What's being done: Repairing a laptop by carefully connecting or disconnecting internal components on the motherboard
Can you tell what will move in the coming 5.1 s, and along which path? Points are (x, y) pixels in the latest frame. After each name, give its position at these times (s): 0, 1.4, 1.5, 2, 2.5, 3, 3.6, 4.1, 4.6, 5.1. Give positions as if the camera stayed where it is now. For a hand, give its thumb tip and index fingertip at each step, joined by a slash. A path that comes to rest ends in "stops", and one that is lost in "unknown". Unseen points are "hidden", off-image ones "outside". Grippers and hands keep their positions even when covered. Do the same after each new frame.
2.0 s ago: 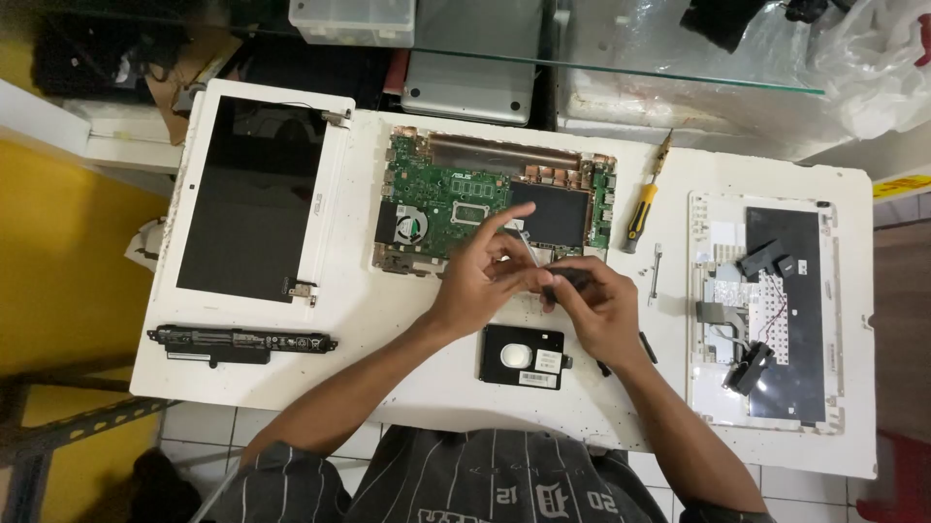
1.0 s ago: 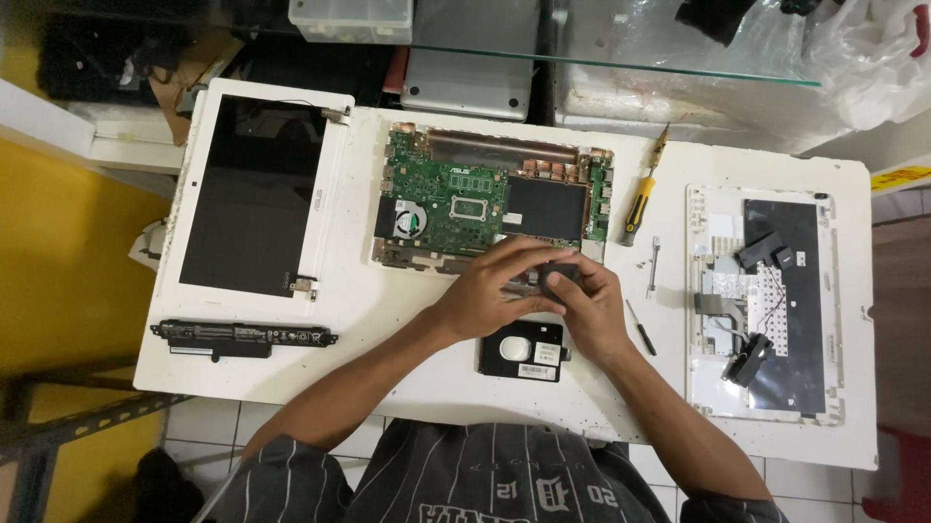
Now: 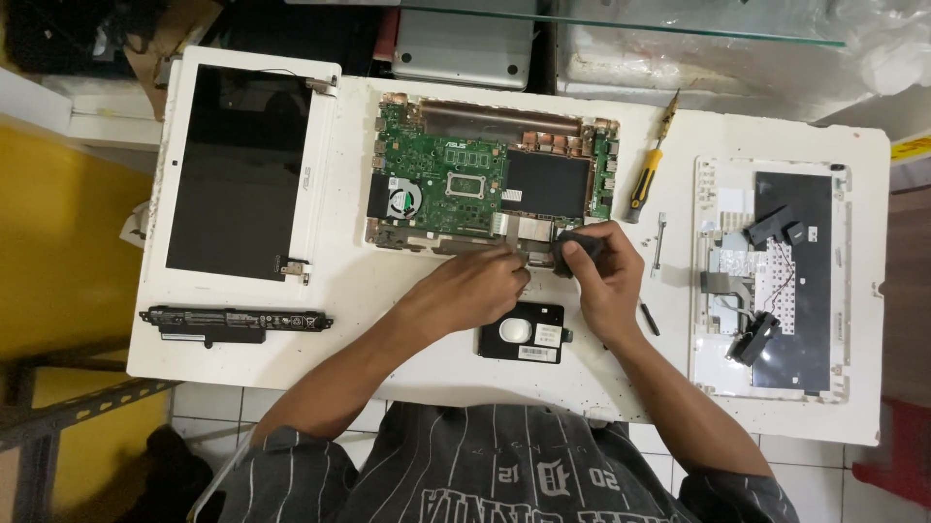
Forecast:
thin silver metal bracket: (532, 266) (550, 245) (549, 246) (553, 260) (557, 279) (555, 268) (552, 269) (540, 256) stops
small black sponge pad: (577, 250) (563, 274) (562, 272) (564, 266) (572, 264) (574, 257) (579, 254) (554, 276) (560, 281) (563, 281)
left hand: (520, 294)/(515, 289) (554, 297)/(553, 197) (553, 297)/(552, 195) (554, 307)/(553, 207) (554, 338)/(566, 226) (552, 323)/(558, 218) (551, 319)/(566, 223) (541, 296)/(549, 212) stops
right hand: (568, 243)/(573, 241) (553, 262)/(539, 274) (561, 257)/(542, 263) (567, 249)/(567, 241) (570, 251)/(559, 260) (578, 241)/(567, 246) (566, 241)/(562, 252) (542, 271)/(545, 276) (550, 280)/(545, 276) (548, 283)/(548, 274)

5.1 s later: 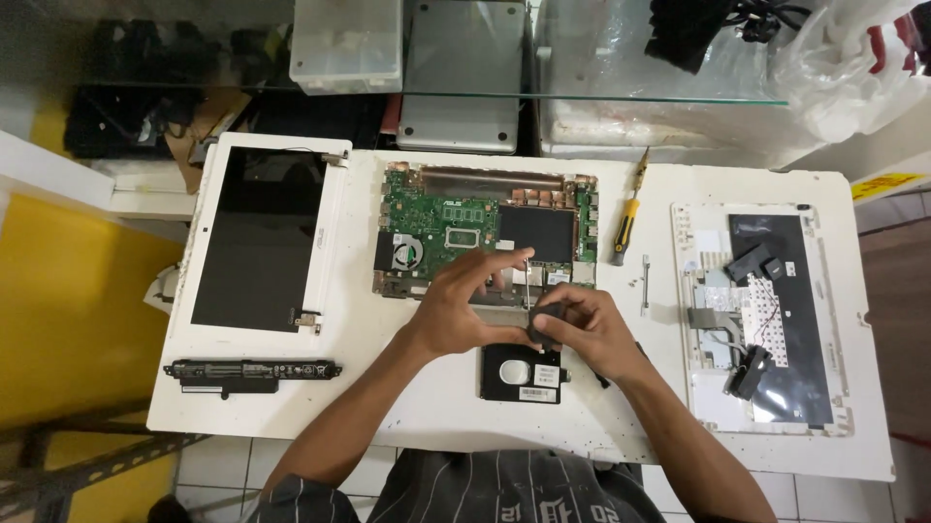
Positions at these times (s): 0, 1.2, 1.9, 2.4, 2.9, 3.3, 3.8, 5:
thin silver metal bracket: (527, 295) (542, 315) (535, 310) (537, 318) (532, 317) (533, 313) (533, 312) (540, 323)
small black sponge pad: (547, 321) (563, 296) (549, 334) (553, 341) (552, 341) (554, 336) (552, 342) (566, 294)
left hand: (531, 340)/(525, 256) (552, 361)/(554, 274) (535, 363)/(537, 270) (535, 371)/(539, 277) (536, 370)/(537, 274) (535, 365)/(535, 272) (530, 357)/(530, 269) (546, 367)/(549, 279)
right hand: (533, 324)/(533, 315) (550, 287)/(551, 286) (533, 335)/(536, 331) (541, 346)/(541, 333) (540, 347)/(545, 333) (540, 338)/(548, 325) (535, 346)/(544, 333) (554, 286)/(559, 285)

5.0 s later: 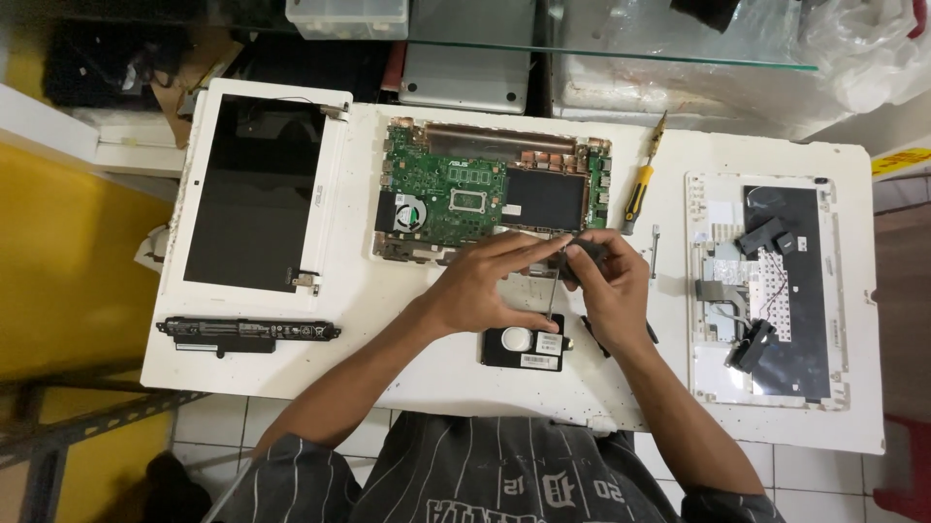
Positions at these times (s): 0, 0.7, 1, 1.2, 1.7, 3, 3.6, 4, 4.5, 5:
thin silver metal bracket: (554, 285) (551, 278) (557, 280) (551, 272) (550, 283) (547, 277) (544, 271) (537, 267) (535, 263) (539, 258)
small black sponge pad: (580, 257) (573, 260) (579, 256) (562, 264) (564, 267) (561, 287) (554, 294) (551, 286) (549, 280) (553, 277)
left hand: (557, 331)/(567, 238) (555, 308)/(565, 233) (556, 325)/(564, 236) (551, 313)/(555, 228) (551, 327)/(556, 240) (547, 334)/(551, 236) (546, 324)/(546, 246) (543, 316)/(532, 244) (538, 308)/(542, 231) (538, 304)/(547, 224)
right hand: (568, 248)/(573, 247) (558, 255)/(568, 244) (568, 249)/(580, 244) (553, 256)/(548, 265) (560, 259)/(558, 274) (540, 285)/(543, 287) (546, 295)/(555, 299) (540, 292)/(553, 289) (535, 276)/(537, 277) (538, 271)/(543, 274)

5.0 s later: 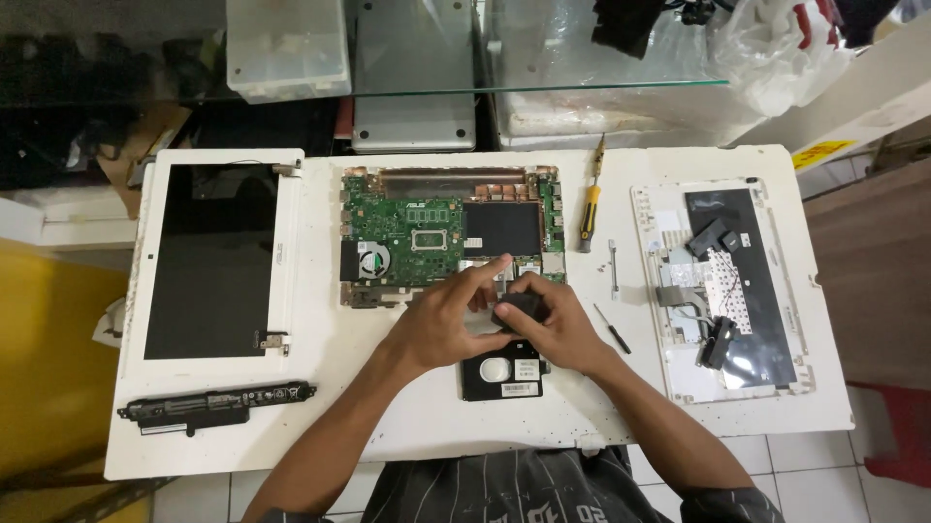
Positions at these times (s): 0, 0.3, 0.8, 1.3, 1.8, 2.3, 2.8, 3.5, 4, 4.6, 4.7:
thin silver metal bracket: (503, 292) (500, 298) (507, 318) (504, 342) (505, 339) (502, 338) (499, 332) (505, 324) (507, 320) (506, 323) (505, 331)
small black sponge pad: (519, 308) (521, 313) (524, 338) (525, 313) (527, 323) (526, 315) (525, 315) (522, 309) (524, 307) (524, 308) (531, 302)
left hand: (510, 336)/(505, 260) (505, 335)/(503, 263) (514, 375)/(504, 275) (507, 387)/(506, 290) (501, 388)/(514, 293) (501, 382)/(520, 285) (496, 377)/(513, 295) (505, 371)/(514, 294) (508, 364)/(512, 291) (505, 369)/(513, 290) (505, 376)/(516, 301)
right hand: (504, 305)/(509, 307) (501, 313)/(507, 312) (509, 340)/(514, 360) (521, 300)/(513, 329) (507, 324)/(515, 350) (516, 310)/(521, 342) (512, 302)/(521, 330) (524, 291)/(519, 326) (527, 291)/(523, 323) (527, 296)/(526, 327) (534, 284)/(525, 318)

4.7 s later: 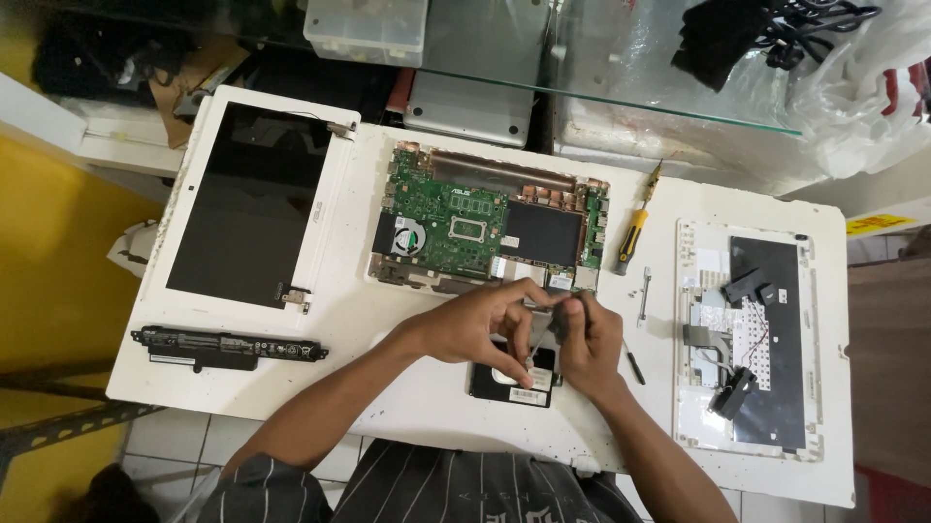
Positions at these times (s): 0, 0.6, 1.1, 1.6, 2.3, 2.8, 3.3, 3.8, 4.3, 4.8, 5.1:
thin silver metal bracket: (535, 341) (541, 337) (541, 339) (543, 343) (546, 345) (548, 339) (548, 324) (550, 331) (540, 325) (533, 339) (531, 339)
left hand: (526, 386)/(552, 313) (528, 386)/(553, 311) (526, 390)/(553, 316) (533, 396)/(550, 320) (536, 393)/(546, 322) (538, 382)/(547, 318) (534, 359)/(563, 282) (544, 385)/(561, 284) (539, 369)/(551, 285) (530, 386)/(543, 311) (530, 389)/(541, 309)
right hand: (572, 300)/(554, 331) (576, 300)/(558, 329) (571, 301)/(555, 328) (573, 308)/(556, 331) (583, 302)/(565, 326) (578, 299)/(565, 327) (566, 298)/(546, 317) (568, 300)/(548, 308) (556, 300)/(553, 297) (553, 308)/(553, 314) (541, 319)/(542, 333)

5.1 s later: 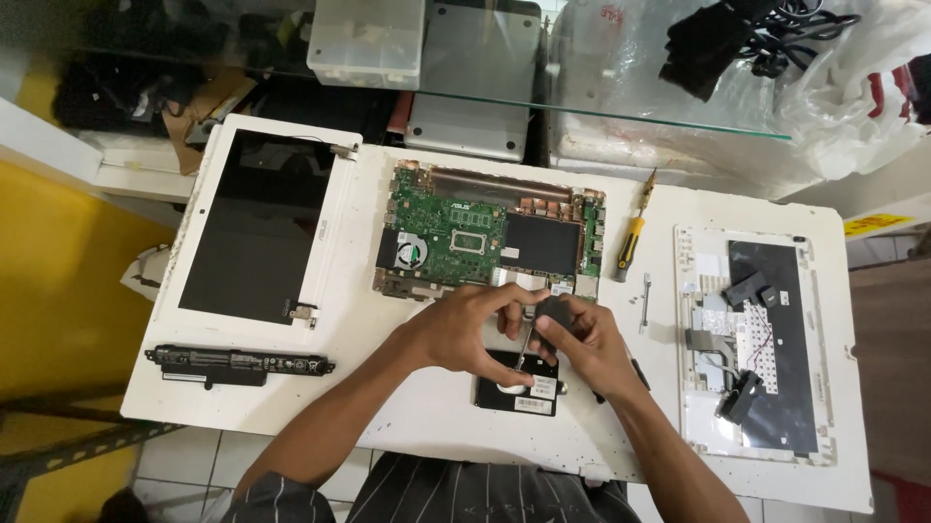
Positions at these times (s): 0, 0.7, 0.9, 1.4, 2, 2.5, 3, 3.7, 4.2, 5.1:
small black sponge pad: (553, 317) (559, 310) (554, 314) (555, 315) (556, 314) (546, 347) (547, 348) (550, 345) (542, 352) (541, 353)
left hand: (528, 387)/(535, 309) (523, 392)/(535, 314) (523, 383)/(532, 309) (522, 387)/(533, 310) (527, 385)/(533, 306) (528, 379)/(534, 295) (532, 380)/(528, 299) (533, 397)/(522, 325) (532, 381)/(518, 316) (528, 397)/(518, 325)
right hand: (536, 319)/(537, 333) (542, 309)/(541, 321) (539, 312)/(538, 323) (538, 311)/(537, 323) (538, 312)/(537, 324) (526, 354)/(532, 360) (529, 356)/(534, 366) (531, 350)/(536, 360) (528, 364)/(532, 358) (525, 366)/(531, 370)

